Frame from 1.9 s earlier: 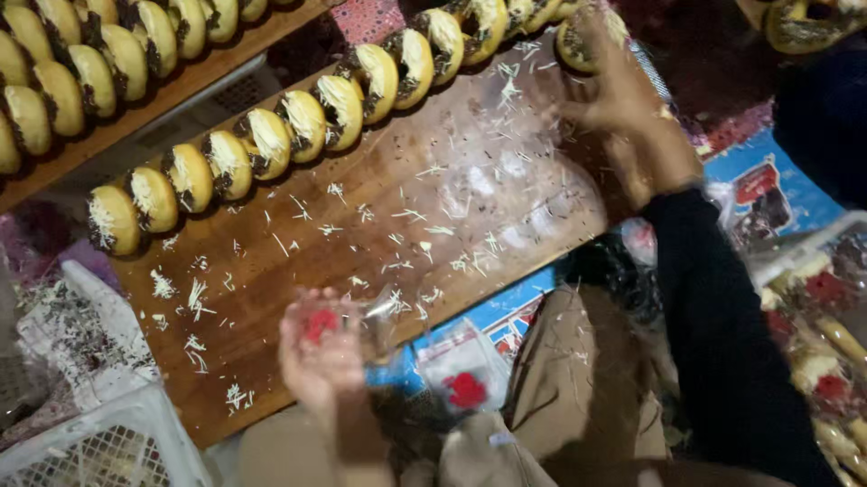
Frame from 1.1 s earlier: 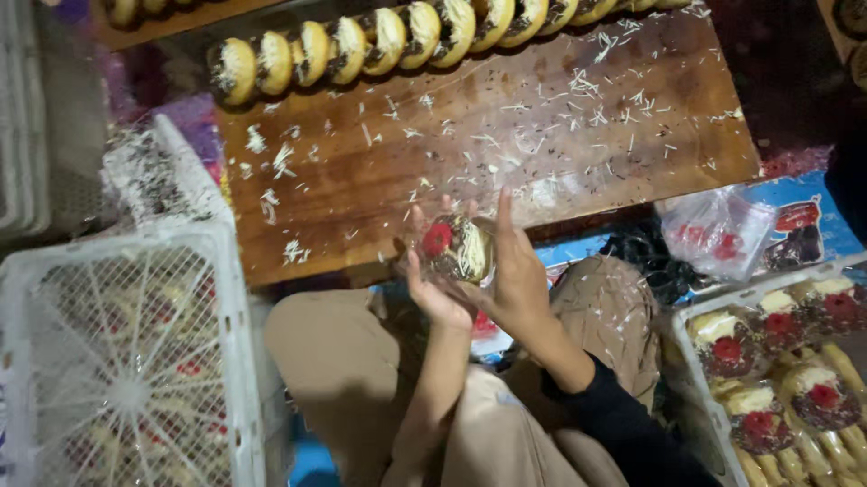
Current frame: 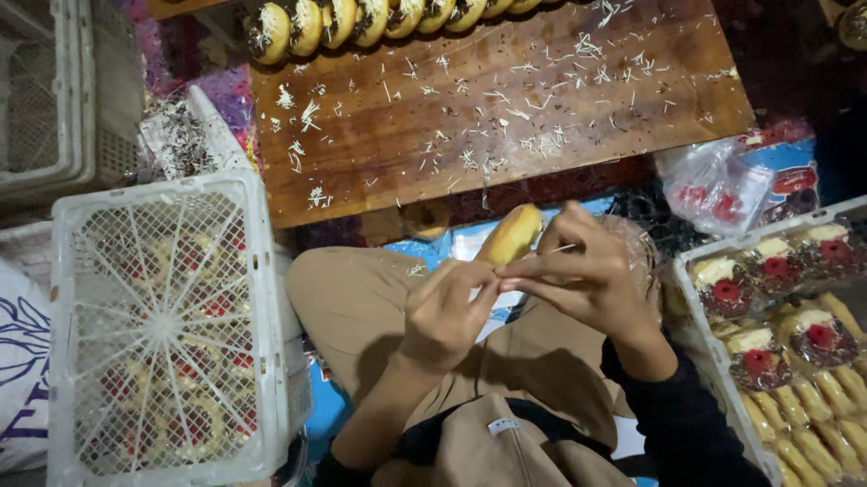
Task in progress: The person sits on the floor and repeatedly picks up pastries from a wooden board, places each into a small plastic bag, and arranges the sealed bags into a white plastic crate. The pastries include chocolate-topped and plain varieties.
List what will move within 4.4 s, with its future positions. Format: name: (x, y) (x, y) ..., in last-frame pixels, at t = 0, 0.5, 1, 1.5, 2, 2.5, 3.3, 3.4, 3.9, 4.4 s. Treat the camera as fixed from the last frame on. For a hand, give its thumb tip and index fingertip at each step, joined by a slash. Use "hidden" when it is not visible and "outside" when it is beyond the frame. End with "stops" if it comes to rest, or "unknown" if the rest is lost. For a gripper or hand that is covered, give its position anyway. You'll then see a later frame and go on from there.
chocolate and cheese donut: (511, 237) (425, 274) (448, 276) (415, 315) (375, 304) (527, 246) (625, 279) (637, 286) outside hidden
clear bag with red logo: (508, 243) (426, 274) (450, 280) (415, 310) (375, 307) (523, 254) (622, 285) (634, 293) outside hidden
bagged donut: (425, 221) (425, 221) (425, 221) (425, 221) (425, 221) (493, 235) (600, 258) (623, 262) outside hidden
left hand: (502, 282)/(493, 270) (444, 305)/(443, 294) (454, 311)/(453, 298) (368, 255)/(370, 261) (348, 316)/(349, 324) (464, 251)/(455, 225) (598, 231)/(628, 256) (620, 236)/(634, 254) (603, 313)/(595, 278) (469, 306)/(466, 285)
right hand: (514, 294)/(513, 268) (544, 227)/(536, 214) (480, 322)/(481, 310) (472, 312)/(452, 262) (407, 305)/(409, 313) (524, 254)/(528, 237) (643, 279)/(634, 266) (654, 290)/(647, 277) outside (583, 278)/(581, 246)

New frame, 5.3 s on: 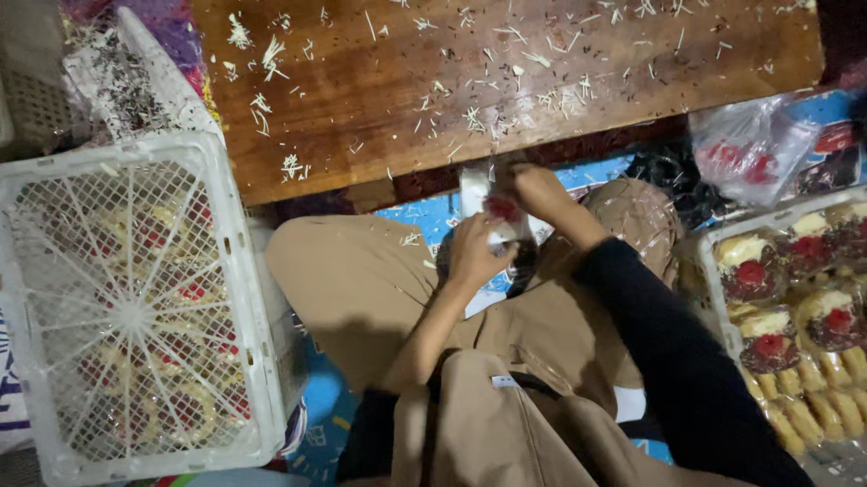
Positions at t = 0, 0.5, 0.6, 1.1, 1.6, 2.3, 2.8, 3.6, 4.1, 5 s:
chocolate and cheese donut: outside outside outside outside (293, 97) (355, 177) (525, 313) (431, 271) (390, 266) (414, 208)
clear bag with red logo: (499, 210) (516, 175) (492, 144) (162, 180) (240, 129) (339, 187) (531, 320) (431, 277) (390, 269) (414, 209)
clear bag with red logo: hidden hidden hidden hidden hidden hidden hidden hidden (494, 204) (549, 190)
left hand: (511, 245)/(499, 215) (540, 240)/(552, 218) (513, 237)/(515, 202) (103, 176)/(111, 161) (171, 151)/(181, 102) (362, 213)/(349, 141) (506, 276)/(489, 262) (388, 216)/(386, 224) (365, 281)/(364, 293) (581, 252)/(591, 228)
right hand: (514, 199)/(511, 189) (510, 229)/(502, 189) (484, 184)/(489, 123) (203, 4)/outside (274, 120)/outside (409, 223)/(396, 142) (548, 266)/(541, 189) (481, 261)/(466, 221) (430, 272)/(443, 274) (529, 240)/(520, 195)

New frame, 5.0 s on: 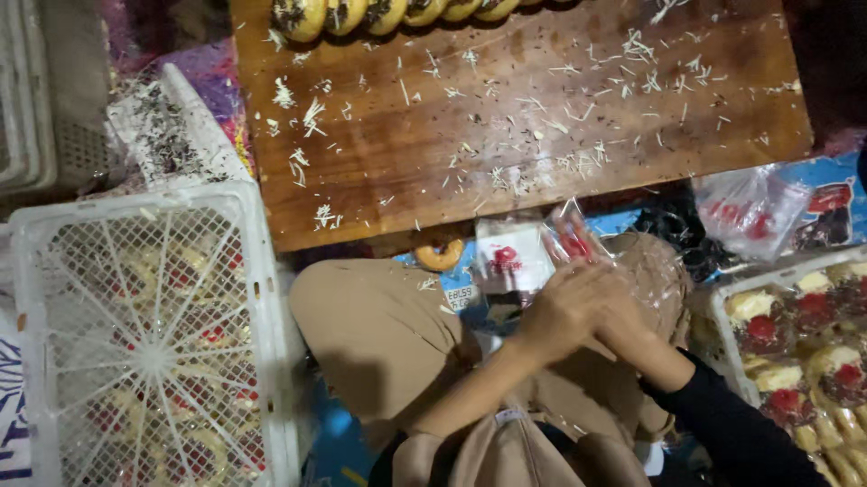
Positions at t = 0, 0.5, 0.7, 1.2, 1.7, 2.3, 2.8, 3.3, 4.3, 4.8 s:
chocolate and cheese donut: (299, 16) (299, 16) (301, 5) (363, 217) (378, 263) (501, 395) (511, 328) (433, 313) (440, 243) (438, 255)
clear bag with red logo: (574, 241) (281, 236) (252, 237) (320, 215) (365, 262) (502, 384) (509, 330) (433, 312) (440, 245) (438, 256)
clear bag with red logo: (511, 254) (511, 254) (511, 254) (511, 254) (511, 254) (511, 254) (511, 254) (507, 254) (500, 253) (567, 269)
left hand: (611, 305)/(621, 282) (254, 228)/(267, 208) (203, 249)/(223, 227) (264, 232)/(285, 190) (373, 284)/(367, 208) (490, 326)/(474, 300) (508, 395)/(517, 382) (392, 286)/(395, 286) (433, 255)/(427, 247) (561, 276)/(570, 254)
right hand: (556, 289)/(548, 246) (359, 177)/(359, 160) (316, 44)/outside (371, 253)/(390, 157) (415, 296)/(413, 212) (515, 378)/(480, 320) (575, 315)/(568, 304) (473, 281)/(474, 283) (508, 230)/(510, 223) (568, 306)/(557, 284)

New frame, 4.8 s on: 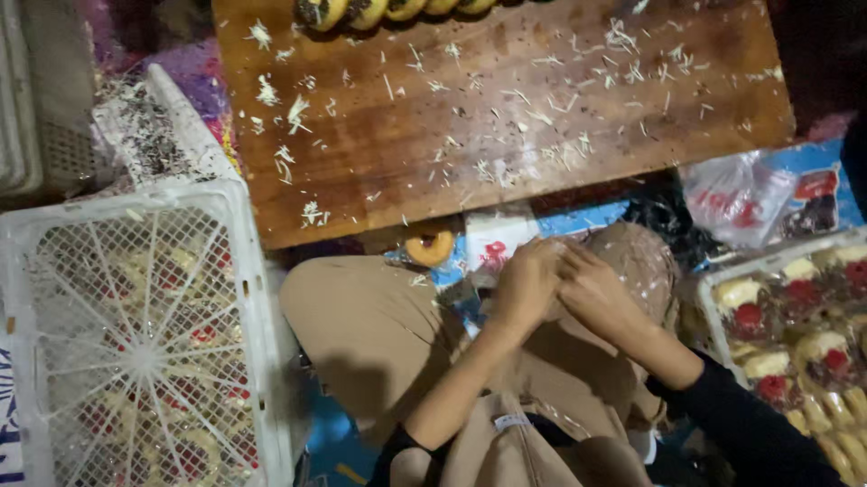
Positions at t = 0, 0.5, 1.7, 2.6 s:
chocolate and cheese donut: (321, 11) (321, 11) (355, 191) (573, 377)
clear bag with red logo: (558, 257) (470, 125) (351, 196) (571, 367)
left hand: (553, 263)/(561, 242) (499, 202)/(506, 170) (300, 213)/(309, 163) (529, 311)/(537, 300)
right hand: (561, 294)/(549, 272) (450, 154)/(444, 104) (363, 228)/(370, 158) (577, 333)/(555, 313)

